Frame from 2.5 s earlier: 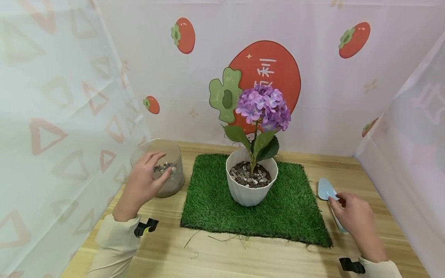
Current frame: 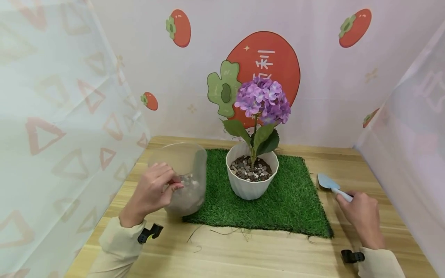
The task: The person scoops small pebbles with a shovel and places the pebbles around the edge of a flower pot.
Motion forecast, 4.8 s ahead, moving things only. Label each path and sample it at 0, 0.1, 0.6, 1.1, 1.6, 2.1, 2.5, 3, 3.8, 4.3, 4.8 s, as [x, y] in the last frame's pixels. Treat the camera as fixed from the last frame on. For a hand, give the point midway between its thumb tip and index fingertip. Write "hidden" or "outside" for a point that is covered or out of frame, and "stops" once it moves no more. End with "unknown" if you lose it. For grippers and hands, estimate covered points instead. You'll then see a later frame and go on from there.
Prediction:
translucent plastic tub of pebbles: [182, 179] [186, 183] [202, 194] [220, 205] stops
small light blue shovel: [335, 189] [335, 189] [335, 189] [334, 189] [333, 188] [332, 186] [335, 182] [336, 183] [324, 166] [280, 165] [246, 185]
left hand: [177, 184] [181, 190] [196, 217] [212, 231] [212, 231] [197, 169] [208, 171] [211, 174] stops
right hand: [340, 197] [340, 197] [340, 198] [339, 197] [339, 198] [339, 194] [339, 187] [341, 186] [339, 171] [291, 169] [249, 190]

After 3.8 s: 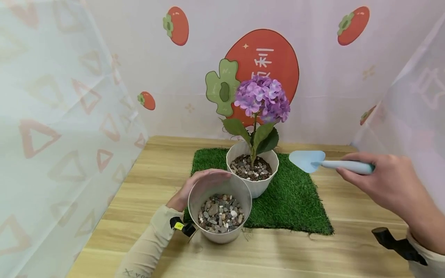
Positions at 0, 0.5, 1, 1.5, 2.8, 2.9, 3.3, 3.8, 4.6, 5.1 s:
small light blue shovel: [325, 164] [283, 164] [248, 185] [237, 193] [232, 199] [232, 200] [230, 199] [227, 201] [223, 204] [220, 206]
right hand: [340, 168] [293, 167] [251, 189] [243, 194] [236, 195] [236, 196] [229, 198] [226, 203] [222, 205] [217, 209]

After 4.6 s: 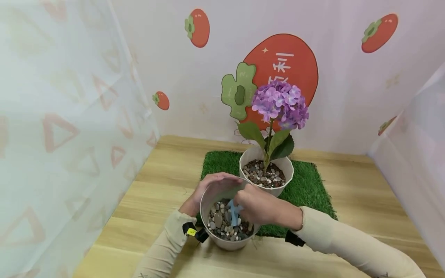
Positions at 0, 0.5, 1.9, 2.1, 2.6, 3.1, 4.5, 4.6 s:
small light blue shovel: [236, 209] [233, 211] [238, 213] [240, 213] [244, 210] [248, 207] [281, 180] [281, 178]
right hand: [235, 210] [230, 213] [239, 217] [242, 216] [249, 212] [253, 210] [286, 185] [287, 183]

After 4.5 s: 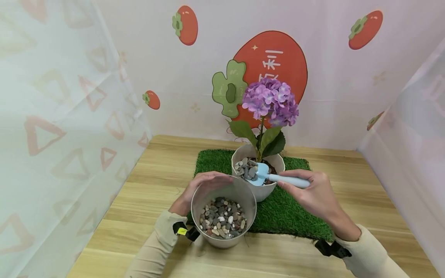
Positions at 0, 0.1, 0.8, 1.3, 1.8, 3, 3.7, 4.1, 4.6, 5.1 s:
small light blue shovel: [271, 177] [272, 176] [267, 172] [261, 169] [261, 166] [266, 171] [270, 167] [267, 170] [258, 184] [247, 202]
right hand: [277, 182] [277, 180] [267, 173] [259, 170] [263, 166] [266, 170] [271, 170] [272, 174] [261, 187] [247, 204]

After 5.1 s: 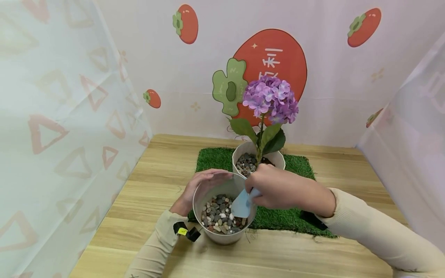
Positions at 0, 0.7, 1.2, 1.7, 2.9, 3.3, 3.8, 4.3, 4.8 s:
small light blue shovel: [248, 198] [236, 210] [232, 210] [226, 210] [232, 205] [238, 201] [247, 196] [264, 189] [279, 183]
right hand: [248, 200] [240, 211] [231, 214] [224, 214] [238, 208] [245, 203] [256, 198] [273, 194] [289, 190]

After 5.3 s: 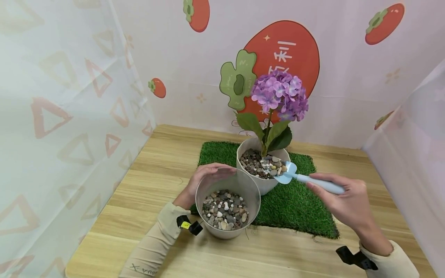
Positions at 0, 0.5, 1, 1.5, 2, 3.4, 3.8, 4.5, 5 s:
small light blue shovel: [299, 177] [306, 173] [306, 170] [304, 165] [297, 161] [290, 159] [286, 157] [289, 156] [289, 163]
right hand: [309, 185] [312, 178] [310, 172] [307, 167] [298, 163] [289, 161] [283, 159] [288, 159] [287, 166]

